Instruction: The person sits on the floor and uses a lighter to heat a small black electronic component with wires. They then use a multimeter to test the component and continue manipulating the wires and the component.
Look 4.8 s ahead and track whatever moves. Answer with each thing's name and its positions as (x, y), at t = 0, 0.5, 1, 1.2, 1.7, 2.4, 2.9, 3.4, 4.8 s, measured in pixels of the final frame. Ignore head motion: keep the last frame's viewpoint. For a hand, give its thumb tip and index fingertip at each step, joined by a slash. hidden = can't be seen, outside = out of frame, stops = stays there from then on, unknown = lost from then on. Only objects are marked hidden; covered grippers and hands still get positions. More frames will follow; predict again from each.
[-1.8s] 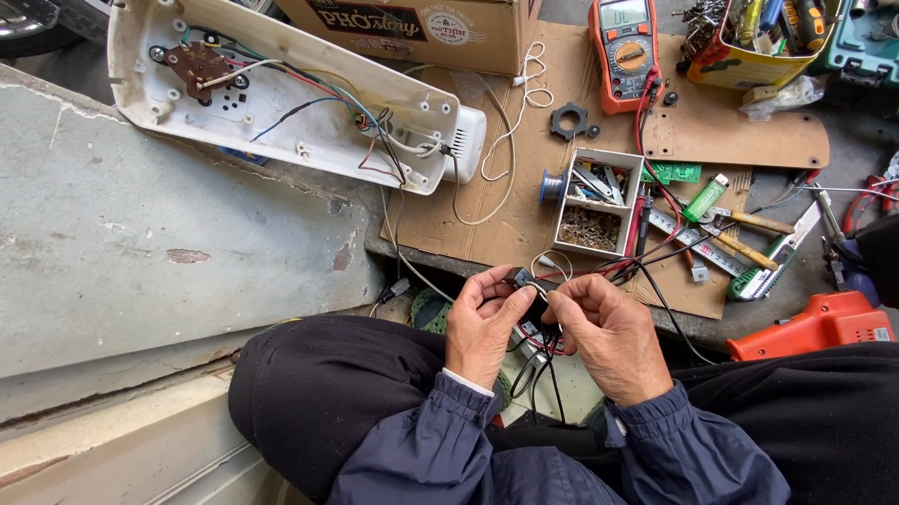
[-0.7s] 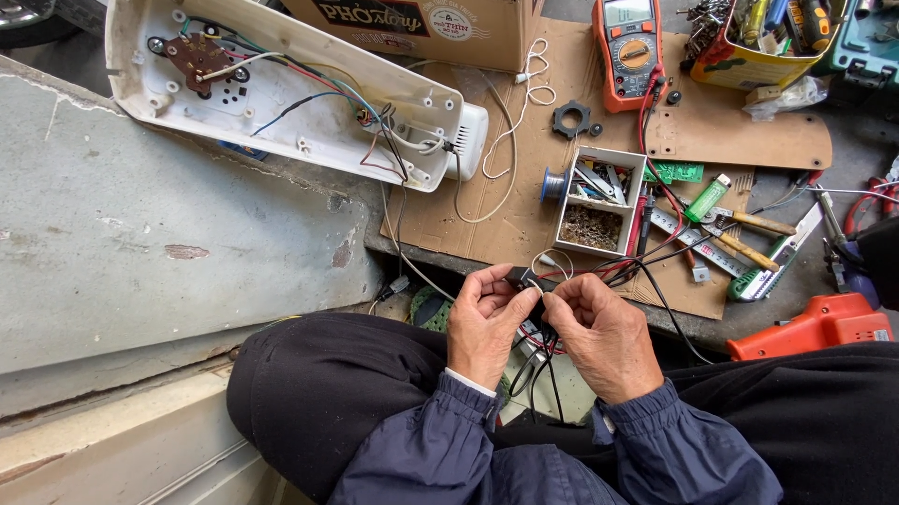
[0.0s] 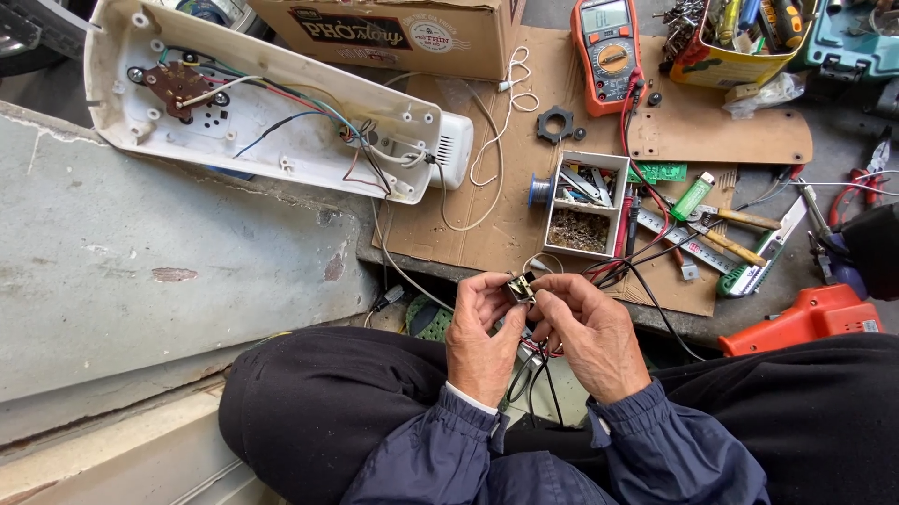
small black switch with white pull cord: (520, 288) (518, 285) (521, 279) (520, 277) (518, 278) (514, 275) (499, 270) (493, 264) hidden
left hand: (525, 306)/(504, 278) (523, 304)/(504, 276) (524, 301)/(511, 276) (523, 298)/(511, 276) (515, 295)/(498, 263) (508, 293)/(492, 261) (500, 291)/(480, 260) (491, 284)/(470, 255) unknown
right hand: (541, 300)/(530, 289) (528, 305)/(532, 288) (529, 302)/(527, 282) (528, 301)/(524, 279) (535, 302)/(537, 286) (512, 315)/(524, 298) (586, 305)/(590, 324) (741, 219)/(711, 231) outside

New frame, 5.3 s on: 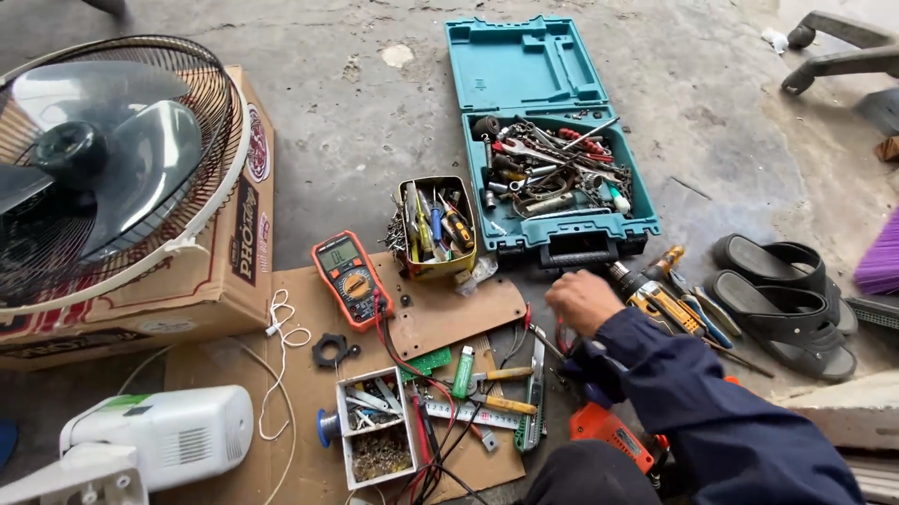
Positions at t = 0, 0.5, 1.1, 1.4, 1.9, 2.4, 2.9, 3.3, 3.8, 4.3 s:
right hand: (552, 303)/(556, 308) (669, 382)/(650, 363) outside outside outside outside outside outside outside outside

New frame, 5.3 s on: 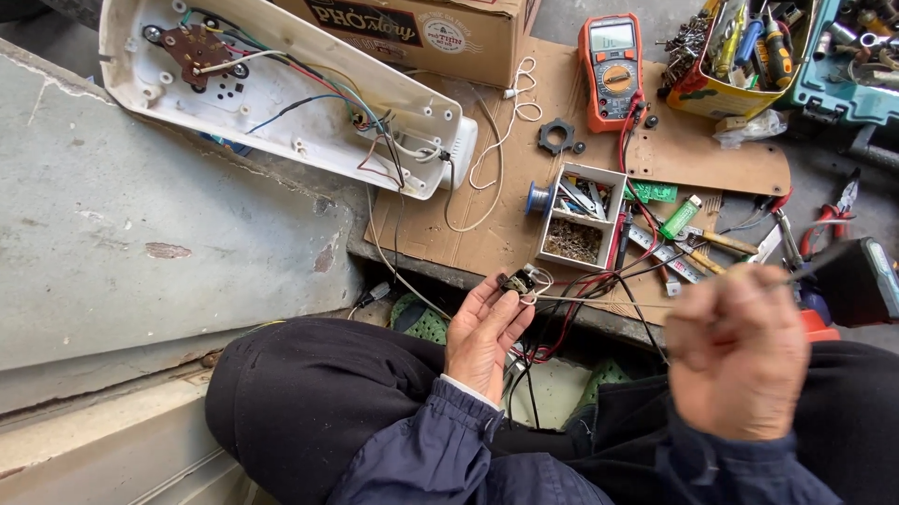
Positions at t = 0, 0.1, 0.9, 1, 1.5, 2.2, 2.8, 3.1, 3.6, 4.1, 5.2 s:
small black switch with white pull cord: (517, 283) (520, 284) (532, 288) (534, 290) (540, 294) (536, 295) (537, 297) (535, 297) (535, 300) (538, 298) (541, 305)
bent grey wire piece: (791, 274) (860, 271) (565, 262) (566, 261) (556, 263) (554, 262) (552, 261) (548, 261) (540, 268) (556, 261) (574, 266)
left hand: (513, 297)/(504, 275) (516, 295)/(502, 273) (532, 304)/(517, 277) (534, 307)/(515, 277) (537, 307)/(523, 279) (535, 308)/(513, 282) (536, 310)/(513, 284) (535, 311)/(512, 284) (540, 313)/(522, 284) (536, 310)/(524, 287) (532, 301)/(532, 286)
right hand: (730, 281)/(755, 287) (813, 272)/(816, 263) (560, 296)/(554, 288) (557, 296)/(554, 291) (557, 300)/(558, 293) (552, 295)/(552, 298) (550, 292)/(553, 295) (547, 293)/(550, 296) (544, 301)/(548, 298) (556, 277)/(551, 266) (551, 299)/(548, 290)

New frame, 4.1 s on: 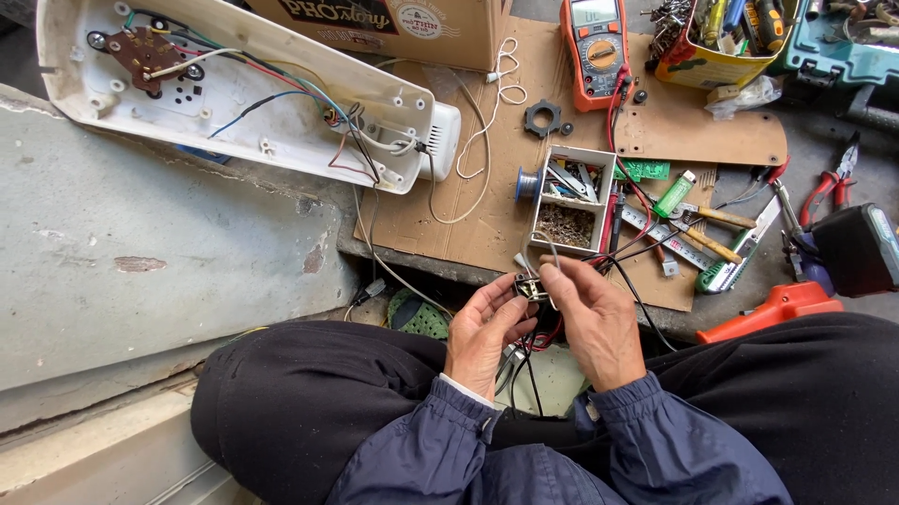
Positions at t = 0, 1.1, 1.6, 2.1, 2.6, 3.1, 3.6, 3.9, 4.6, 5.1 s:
small black switch with white pull cord: (530, 288) (531, 294) (525, 293) (524, 292) (528, 284) (526, 283) (535, 279) (543, 278) (552, 269) (494, 246)
bent grey wire piece: (544, 248) (564, 252) (560, 255) (560, 259) (559, 261) (560, 256) (567, 260) (572, 244) (583, 236) (661, 249)
left hand: (527, 300)/(515, 277) (520, 291)/(521, 276) (516, 288)/(516, 283) (516, 286)/(515, 283) (512, 290)/(517, 282) (511, 284)/(510, 277) (519, 284)/(517, 275) (528, 302)/(540, 275) (555, 288)/(552, 269) (480, 257)/(486, 252)
right hand: (544, 265)/(540, 254) (542, 288)/(539, 278) (537, 285)/(539, 286) (533, 284)/(542, 292) (535, 281)/(549, 297) (535, 279)/(549, 293) (542, 276)/(557, 295) (550, 270)/(563, 289) (555, 263)/(570, 279) (680, 241)/(634, 261)

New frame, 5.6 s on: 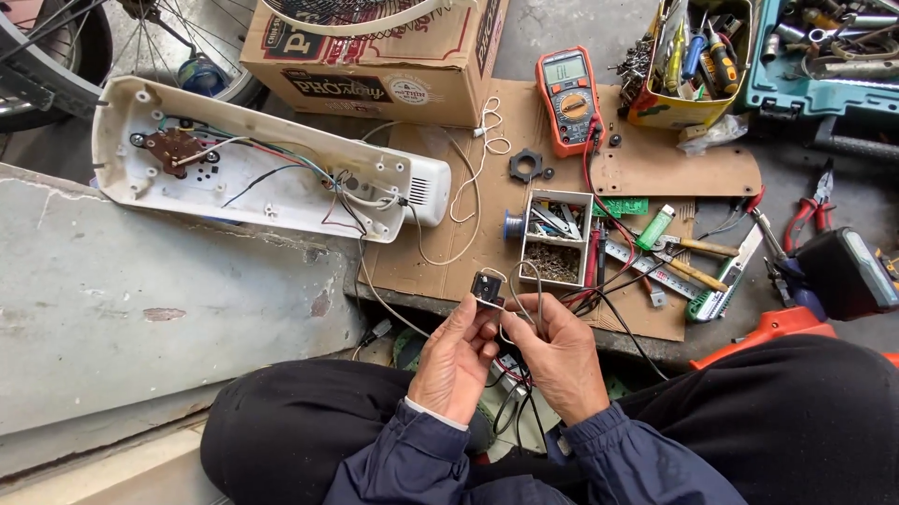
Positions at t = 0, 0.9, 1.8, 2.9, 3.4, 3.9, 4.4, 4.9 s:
small black switch with white pull cord: (487, 289) (485, 296) (480, 301) (485, 307) stops
bent grey wire piece: (528, 285) (620, 304) (590, 300) (558, 305) (561, 295) (561, 297) (562, 294) (576, 289)
left hand: (470, 303)/(483, 299) (471, 306)/(480, 305) (470, 313)/(474, 311) (472, 316)/(479, 317) (470, 317)/(480, 316) (473, 317)/(479, 319) (474, 317)/(478, 320) (474, 315)/(485, 313)
right hand: (506, 316)/(503, 313) (602, 297)/(567, 315) (528, 308)/(516, 308) (514, 313)/(508, 310) (514, 312)/(511, 306) (515, 311)/(509, 307) (513, 311)/(512, 307) (522, 306)/(521, 305)

